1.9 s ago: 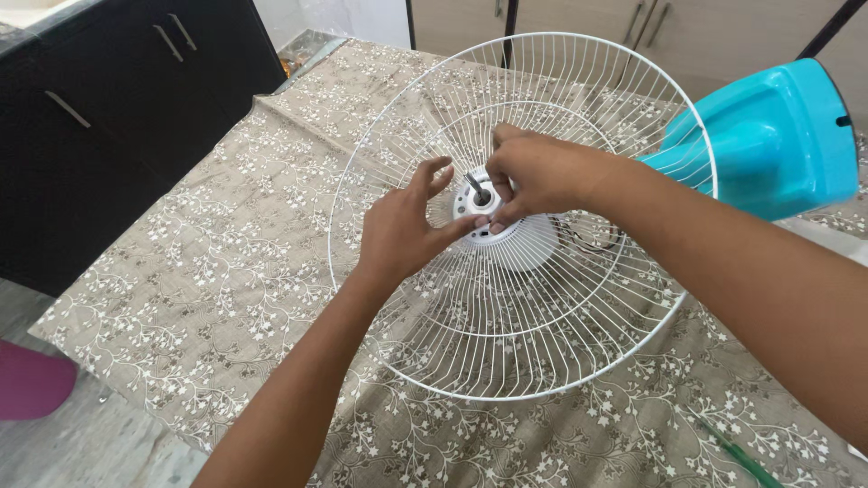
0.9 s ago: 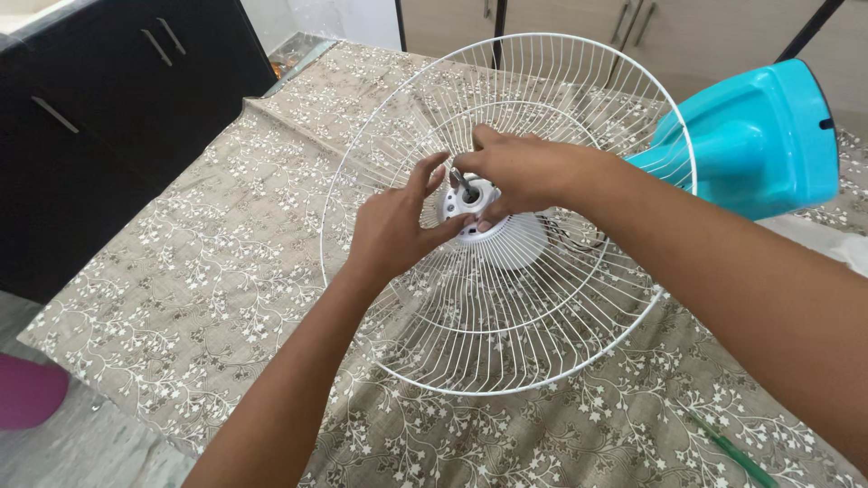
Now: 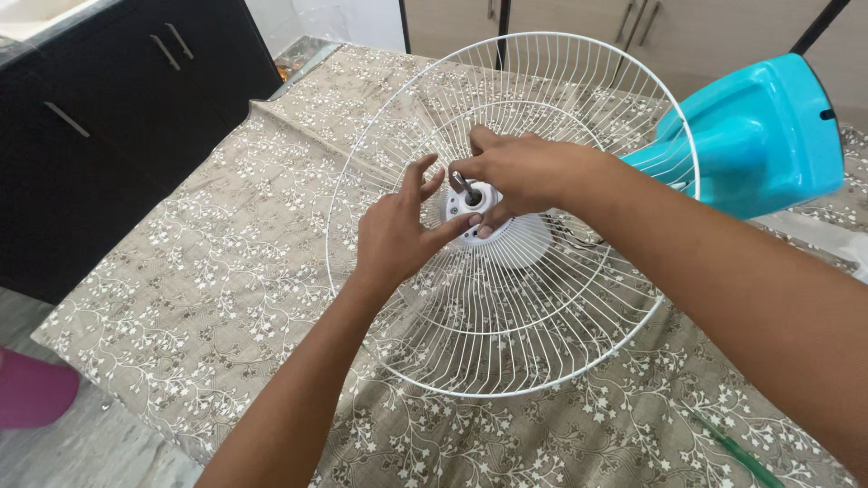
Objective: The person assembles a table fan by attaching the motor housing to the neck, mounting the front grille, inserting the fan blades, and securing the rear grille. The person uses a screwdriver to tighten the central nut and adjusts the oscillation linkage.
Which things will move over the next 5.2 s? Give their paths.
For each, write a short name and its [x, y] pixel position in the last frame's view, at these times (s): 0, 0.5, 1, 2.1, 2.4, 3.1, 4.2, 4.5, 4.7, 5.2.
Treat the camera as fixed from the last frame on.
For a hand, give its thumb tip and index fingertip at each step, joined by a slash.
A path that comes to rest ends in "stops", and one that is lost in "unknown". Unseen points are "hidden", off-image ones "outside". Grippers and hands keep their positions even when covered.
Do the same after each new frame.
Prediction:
turquoise table fan with white rear grille: [534, 221] [534, 221] [534, 221] [534, 221] [534, 221] [534, 221] [534, 224] [532, 222] [537, 208] [557, 207]
white plastic lock nut: [473, 199] [474, 197] [476, 202] [477, 196] [477, 200] [473, 202] [471, 195] [469, 194] [467, 189] [492, 193]
left hand: [478, 223]/[428, 155] [470, 224]/[431, 152] [459, 206]/[429, 160] [486, 218]/[438, 155] [470, 218]/[431, 159] [458, 214]/[427, 153] [466, 216]/[439, 164] [468, 213]/[444, 167] [464, 208]/[443, 175] [471, 214]/[452, 167]
right hand: [487, 242]/[457, 183] [494, 263]/[461, 183] [496, 261]/[489, 173] [490, 265]/[461, 173] [485, 263]/[467, 166] [488, 246]/[460, 184] [462, 252]/[448, 168] [468, 244]/[456, 165] [487, 205]/[479, 129] outside

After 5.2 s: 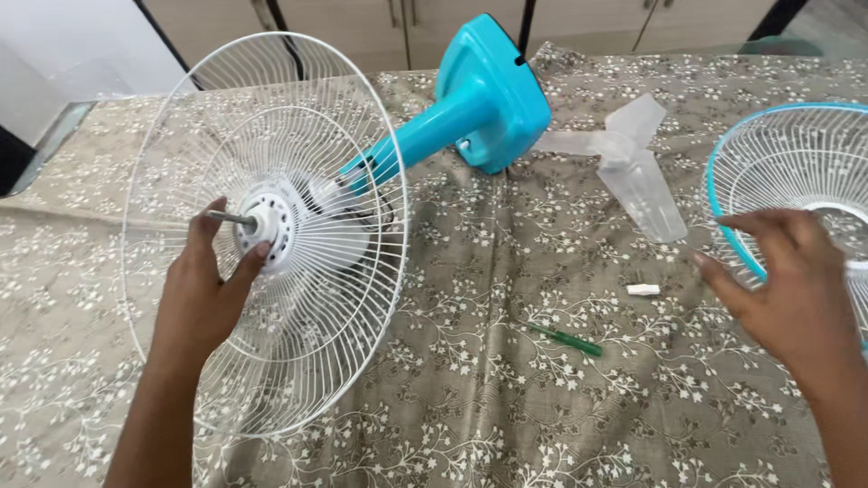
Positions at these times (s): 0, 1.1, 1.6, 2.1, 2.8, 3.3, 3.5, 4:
turquoise table fan with white rear grille: [332, 210] [320, 203] [307, 207] [284, 219] [297, 214] [293, 214] [294, 212] [307, 221]
white plastic lock nut: [256, 224] [243, 220] [228, 229] [201, 240] [217, 237] [217, 237] [217, 237] hidden
translucent three-blade fan propeller: [617, 149] [617, 149] [616, 128] [487, 151] [129, 215] [174, 199] [179, 200] [216, 198]
front grille with turquoise rim: [821, 217] [768, 266] [601, 299] stops
left hand: [261, 248]/[222, 207] [256, 241]/[227, 210] [254, 250]/[229, 222] [248, 243]/[226, 211] [251, 267]/[205, 225] [241, 281]/[221, 241] [166, 299]/[111, 275] [44, 339]/[106, 294]
right hand: [694, 268]/[721, 228] [691, 233]/[705, 218] [587, 157]/[604, 108] unknown

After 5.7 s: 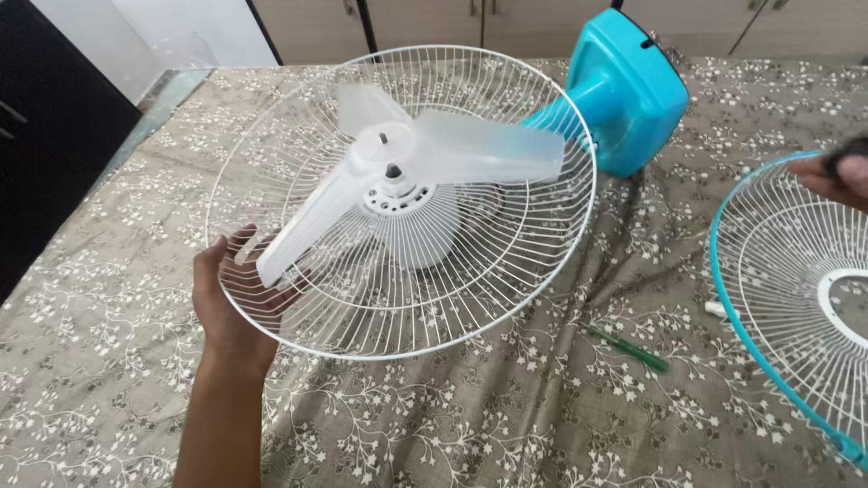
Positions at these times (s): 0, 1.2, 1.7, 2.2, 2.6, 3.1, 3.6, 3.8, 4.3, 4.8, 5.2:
turquoise table fan with white rear grille: [454, 201] [440, 181] [447, 184] stops
translucent three-blade fan propeller: [384, 149] [367, 158] [376, 162] [377, 166] [378, 168] stops
black blade cap: [849, 160] [361, 132] [367, 137] [369, 138] [372, 139] [357, 140] [364, 143] [367, 142] [361, 142] [373, 144] [373, 144]
left hand: [217, 242]/[257, 227] [378, 182]/[326, 112] [373, 196]/[342, 134] [374, 198]/[345, 134] [374, 199]/[345, 134] stops
right hand: [798, 178]/[818, 138] [356, 147]/[366, 117] [360, 140]/[350, 97] [359, 144]/[360, 113] [370, 153]/[364, 118] [365, 147]/[312, 133] [355, 145]/[324, 124] [365, 155]/[336, 136] [376, 154]/[308, 153] [339, 103]/[357, 94] [330, 93]/[347, 92]

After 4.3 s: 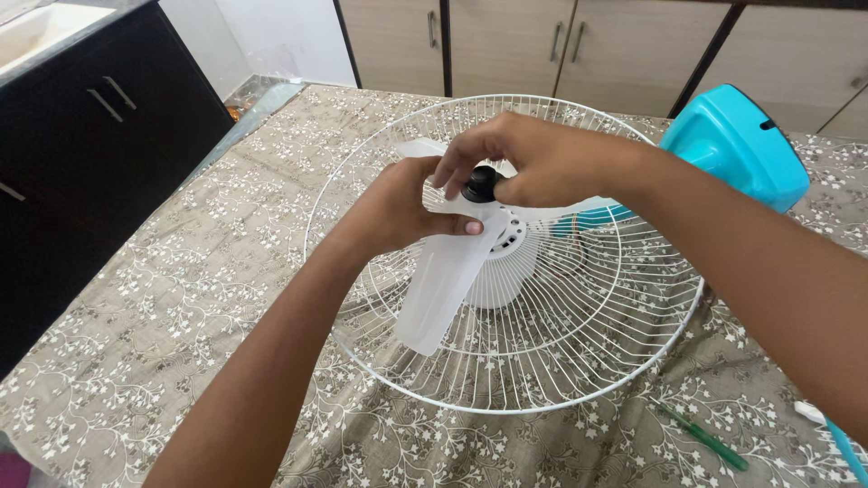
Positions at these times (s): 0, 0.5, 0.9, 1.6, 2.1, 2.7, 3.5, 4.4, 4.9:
right hand: [496, 198]/[435, 188] [468, 146]/[481, 138] [467, 138]/[475, 136] [473, 187]/[493, 166] [483, 205]/[440, 203] [473, 185]/[478, 164] [478, 187]/[480, 168] [474, 202]/[455, 190] [474, 200]/[469, 183]

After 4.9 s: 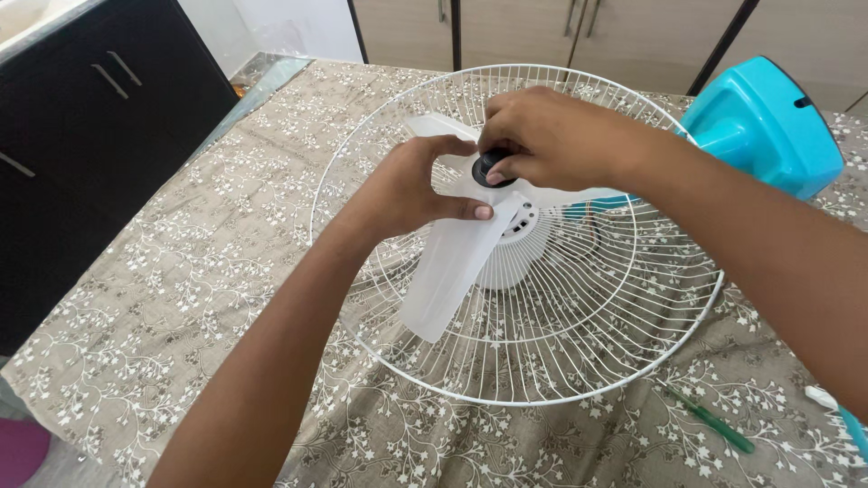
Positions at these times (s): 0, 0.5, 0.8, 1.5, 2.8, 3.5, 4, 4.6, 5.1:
turquoise table fan with white rear grille: [555, 217] [557, 214] [557, 210] [555, 232] [566, 221] [587, 214] [578, 207] [602, 203] [587, 210]
translucent three-blade fan propeller: [488, 194] [492, 189] [495, 187] [493, 190] [569, 174] [602, 198] [547, 200] [543, 207] [543, 207]
black blade cap: [494, 168] [495, 165] [496, 162] [495, 160] [570, 153] [543, 175] stops
front grille with turquoise rim: [857, 431] [857, 431] [857, 431] [857, 431] [857, 431] outside outside [579, 228] [551, 233]
left hand: [487, 226]/[470, 150] [487, 223]/[469, 149] [487, 222]/[467, 149] [501, 233]/[488, 143] [476, 228]/[531, 137] [495, 209]/[509, 147] [488, 202]/[502, 141] [361, 175]/[348, 132] [352, 171]/[348, 160]
right hand: [489, 174]/[483, 156] [480, 175]/[512, 149] [489, 174]/[496, 154] [481, 167]/[529, 172] [526, 166]/[538, 120] outside outside [867, 210]/[802, 187] [750, 217]/[763, 178]

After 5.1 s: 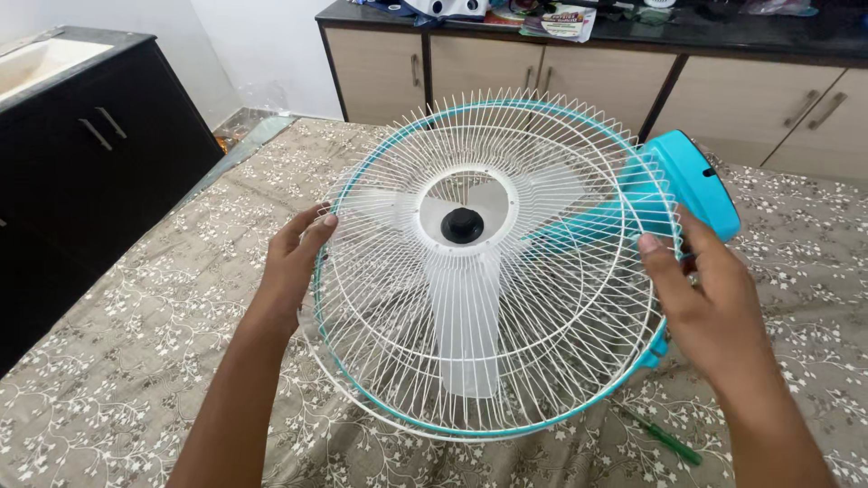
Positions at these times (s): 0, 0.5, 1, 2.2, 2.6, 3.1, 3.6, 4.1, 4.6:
turquoise table fan with white rear grille: [529, 247] [519, 248] [515, 243] [506, 212] [509, 216] [505, 219] [498, 216] stops
front grille with turquoise rim: [488, 260] [470, 269] [458, 237] [468, 173] [470, 177] [471, 180] [470, 175] stops
small white plastic knob: [758, 404] [758, 404] hidden hidden [758, 412] [614, 296] [527, 243] [527, 225] [521, 225]
left hand: [331, 219]/[326, 210] [318, 220]/[317, 203] [317, 192]/[334, 192] [398, 241]/[385, 157] [400, 233]/[388, 155] [400, 242]/[390, 158] stops
right hand: [649, 248]/[660, 218] [608, 285]/[637, 224] [592, 234]/[633, 184] [597, 212]/[605, 184] [768, 414]/[771, 391] [614, 309]/[612, 287] [530, 249]/[521, 236] [520, 236]/[525, 225] [516, 231]/[504, 242]

